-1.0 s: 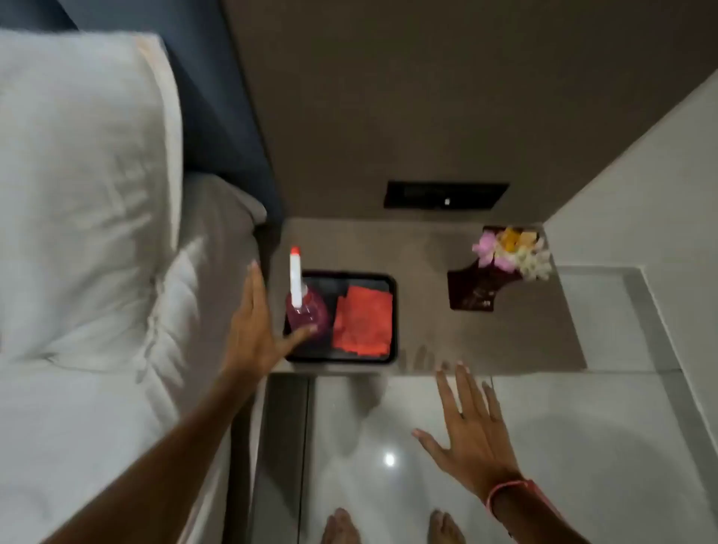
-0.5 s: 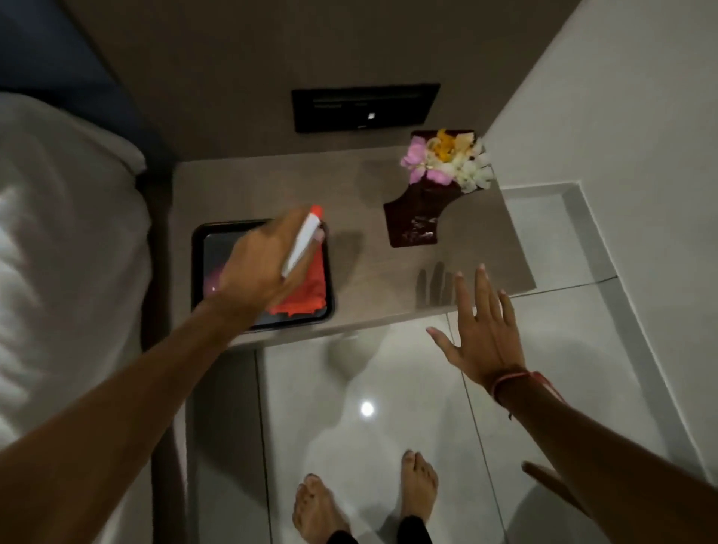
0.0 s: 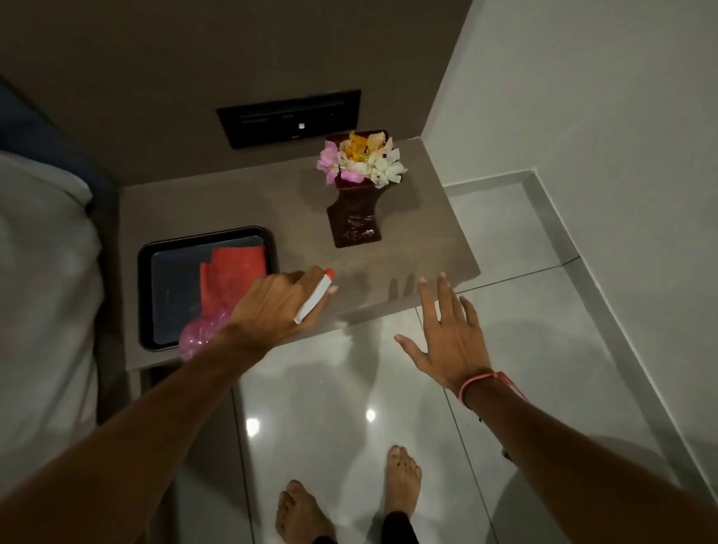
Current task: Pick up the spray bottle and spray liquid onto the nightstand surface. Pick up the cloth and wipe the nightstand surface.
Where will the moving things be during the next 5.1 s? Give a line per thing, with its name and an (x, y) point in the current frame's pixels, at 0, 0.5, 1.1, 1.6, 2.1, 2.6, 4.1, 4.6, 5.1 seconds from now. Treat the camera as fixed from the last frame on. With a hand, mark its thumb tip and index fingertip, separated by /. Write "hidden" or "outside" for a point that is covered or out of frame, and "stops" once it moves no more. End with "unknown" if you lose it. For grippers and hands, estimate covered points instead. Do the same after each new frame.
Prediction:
pink spray bottle: (230, 325) (175, 282) (126, 274) (134, 271) stops
red folded cloth: (233, 277) (233, 277) (231, 285) (228, 291) (374, 295) (412, 277) (358, 217) (375, 210) (365, 260)
dark vase with flowers: (357, 194) (357, 194) (357, 194) (357, 194) (357, 194) (357, 194) (360, 162) (354, 176) (358, 181)
left hand: (328, 290)/(314, 279) (170, 196)/(170, 214) (94, 209)/(105, 218) (167, 350)/(102, 311) (292, 291)/(257, 251) (389, 191)/(389, 144) (375, 136)/(373, 102) (378, 140)/(381, 102) (379, 155)/(383, 114)
right hand: (398, 334)/(429, 283) (328, 341)/(354, 288) (240, 266)/(249, 248) (237, 292)/(245, 275) (382, 299)/(380, 286) (416, 277)/(415, 266) (341, 229)/(342, 208) (371, 239)/(388, 197) (367, 284)/(364, 247)

